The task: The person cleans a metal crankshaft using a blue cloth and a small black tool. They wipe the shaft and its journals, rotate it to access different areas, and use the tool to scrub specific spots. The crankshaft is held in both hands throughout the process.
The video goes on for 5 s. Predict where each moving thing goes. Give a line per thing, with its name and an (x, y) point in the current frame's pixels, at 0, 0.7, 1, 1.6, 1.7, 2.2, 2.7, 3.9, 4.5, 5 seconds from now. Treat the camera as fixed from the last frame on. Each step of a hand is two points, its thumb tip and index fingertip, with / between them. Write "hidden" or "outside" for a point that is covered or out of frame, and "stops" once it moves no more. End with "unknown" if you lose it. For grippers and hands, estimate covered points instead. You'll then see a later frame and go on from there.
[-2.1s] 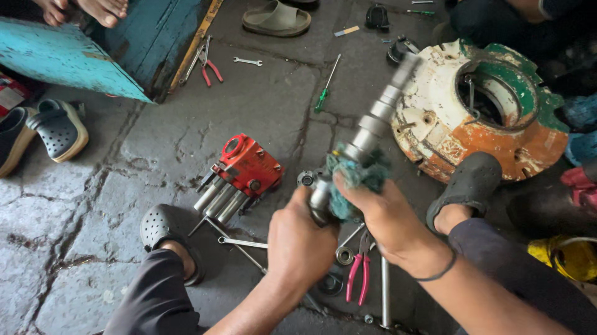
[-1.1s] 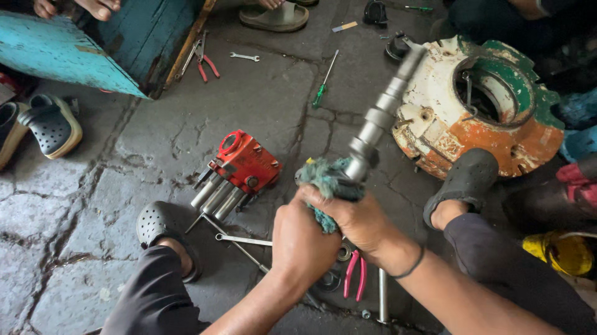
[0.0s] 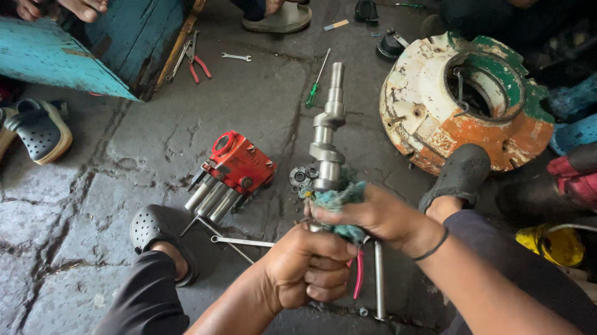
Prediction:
steel crankshaft: (327, 158) (332, 162) (354, 165) (391, 172) (381, 172) (360, 168) (331, 149) (339, 158) (310, 147) (307, 146)
blue cleaning cloth: (338, 205) (347, 171) (373, 167) (386, 187) (381, 182) (397, 161) (331, 199) (450, 148) (447, 148) (444, 141)
left hand: (349, 248)/(325, 252) (353, 258)/(334, 247) (334, 245)/(321, 234) (355, 270)/(355, 256) (340, 246)/(337, 225) (345, 286)/(333, 268) (334, 244)/(335, 218) (261, 191)/(257, 169) (213, 161)/(215, 144) (197, 150)/(209, 149)
right hand: (324, 217)/(314, 208) (325, 181)/(318, 174) (350, 158)/(346, 155) (370, 171)/(365, 164) (365, 162)/(364, 155) (374, 156)/(366, 129) (342, 188)/(316, 171) (435, 119)/(424, 115) (429, 127)/(423, 112) (417, 135)/(413, 121)

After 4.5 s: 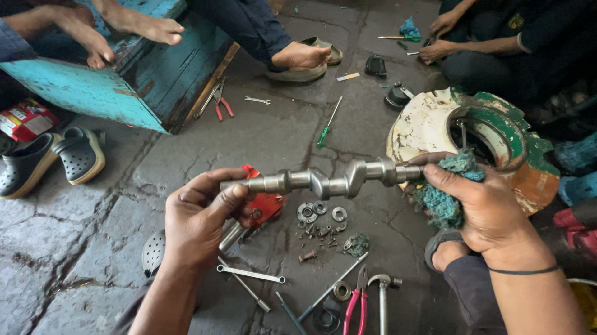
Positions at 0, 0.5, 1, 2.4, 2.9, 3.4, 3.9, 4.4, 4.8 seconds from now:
steel crankshaft: (326, 181) (324, 179) (321, 180) (320, 181) (316, 182) (306, 183) (305, 183) (301, 177) (301, 180)
blue cleaning cloth: (450, 189) (447, 182) (452, 188) (451, 183) (446, 185) (434, 190) (436, 194) (437, 189) (432, 193)
left hand: (242, 187)/(244, 173) (229, 177)/(238, 177) (236, 184)/(243, 172) (215, 169)/(234, 194) (215, 181)/(238, 183) (213, 165)/(227, 176) (199, 163)/(224, 167) (217, 169)/(235, 166) (211, 167)/(224, 186)
right hand: (433, 170)/(428, 156) (423, 176)/(419, 163) (432, 167)/(428, 160) (426, 170)/(420, 165) (425, 169)/(416, 171) (405, 188)/(402, 172) (403, 190)/(400, 181) (415, 179)/(408, 174) (404, 192)/(399, 178)

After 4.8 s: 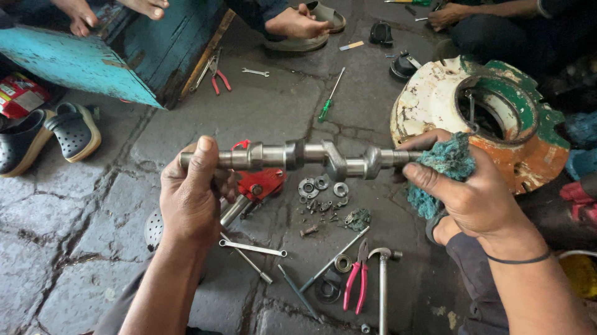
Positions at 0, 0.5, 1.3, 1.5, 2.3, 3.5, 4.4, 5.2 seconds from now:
steel crankshaft: (300, 158) (303, 158) (284, 171) (272, 180) (234, 199) (232, 182) (264, 169) (359, 202)
blue cleaning cloth: (441, 170) (446, 168) (418, 196) (402, 206) (317, 224) (327, 256) (310, 262) (425, 155)
left hand: (203, 145)/(218, 165) (221, 153)/(239, 141) (198, 139)/(215, 158) (193, 142)/(217, 155) (180, 141)/(189, 172) (149, 136)/(200, 140) (314, 206)/(317, 202) (343, 255)/(334, 239)
right hand: (410, 169)/(405, 155) (421, 156)/(415, 151) (390, 207)/(397, 204) (365, 217)/(380, 223) (299, 264)/(307, 243) (312, 267)/(310, 269) (309, 285)/(309, 260) (403, 143)/(411, 133)

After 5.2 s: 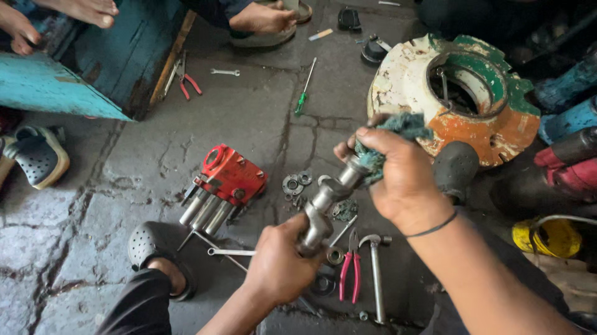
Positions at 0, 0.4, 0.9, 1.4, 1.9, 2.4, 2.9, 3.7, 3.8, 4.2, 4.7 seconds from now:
steel crankshaft: (331, 195) (333, 192) (342, 202) (341, 203) (335, 199) (323, 185) (333, 203) (321, 190) (324, 193) (334, 194) (331, 190)
blue cleaning cloth: (390, 141) (407, 125) (408, 121) (409, 122) (405, 117) (355, 150) (383, 160) (393, 119) (375, 123) (382, 110) (409, 103)
left hand: (322, 250)/(312, 236) (339, 243)/(319, 233) (348, 273)/(323, 269) (343, 279)/(319, 275) (330, 254)/(325, 234) (314, 245)/(302, 245) (308, 281)/(305, 267) (309, 276)/(288, 270) (310, 284)/(291, 276) (329, 264)/(326, 256) (331, 269)/(328, 253)
right hand: (367, 131)/(374, 120) (382, 114)/(392, 113) (385, 108)/(388, 108) (386, 108)/(386, 112) (382, 107)/(383, 113) (388, 107)/(344, 118) (350, 166)/(347, 158) (423, 130)/(382, 90) (379, 156)/(364, 89) (359, 118)/(354, 112) (456, 74)/(407, 72)

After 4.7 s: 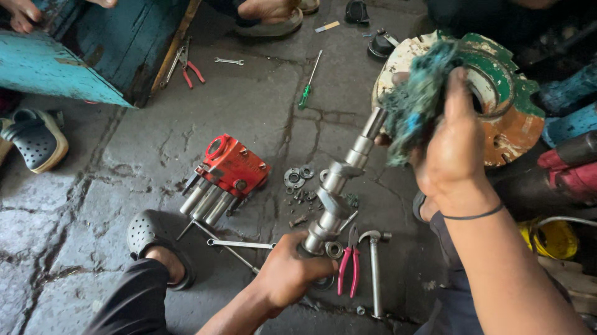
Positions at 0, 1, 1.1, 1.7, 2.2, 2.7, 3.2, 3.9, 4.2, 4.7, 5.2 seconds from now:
steel crankshaft: (336, 186) (331, 186) (328, 189) (341, 196) (335, 186) (334, 190) (335, 190) (262, 154) (251, 156) (248, 160) (234, 153)
blue cleaning cloth: (417, 100) (406, 110) (387, 113) (423, 101) (424, 104) (392, 110) (405, 109) (364, 154) (322, 270) (303, 245) (290, 256)
left hand: (333, 266)/(330, 250) (327, 262)/(327, 249) (327, 261)/(325, 251) (325, 269)/(320, 252) (324, 265)/(321, 252) (322, 266)/(319, 250) (319, 260)/(314, 238) (272, 222)/(270, 216) (253, 219)/(251, 209) (248, 222)/(246, 217) (240, 217)/(241, 215)
right hand: (467, 72)/(416, 68) (427, 89)/(406, 82) (375, 133)/(371, 98) (423, 90)/(403, 93) (432, 95)/(410, 86) (376, 130)/(368, 123) (383, 129)/(373, 119) (351, 167)/(352, 164) (337, 280)/(331, 260) (316, 256)/(311, 231) (301, 265)/(289, 229)

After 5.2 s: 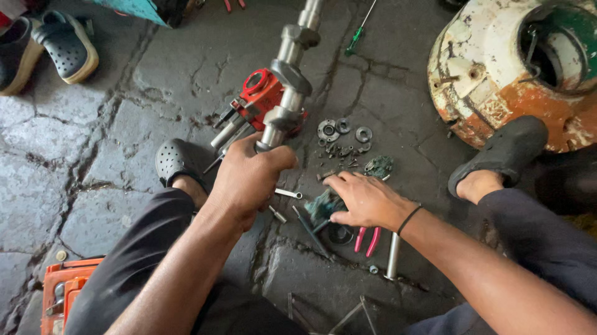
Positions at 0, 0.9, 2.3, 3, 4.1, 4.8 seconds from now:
steel crankshaft: (291, 79) (411, 114) (351, 42) (357, 41) (364, 63) (379, 60)
left hand: (289, 156)/(287, 154) (354, 196)/(349, 172) (189, 44)/(195, 28) (200, 47)/(211, 33) (188, 27)/(229, 65) (244, 61)/(247, 42)
right hand: (333, 218)/(325, 180) (482, 56)/(449, 54) (520, 29)/(489, 32) (546, 4)/(486, 59) (518, 26)/(492, 74) (546, 7)/(499, 37)

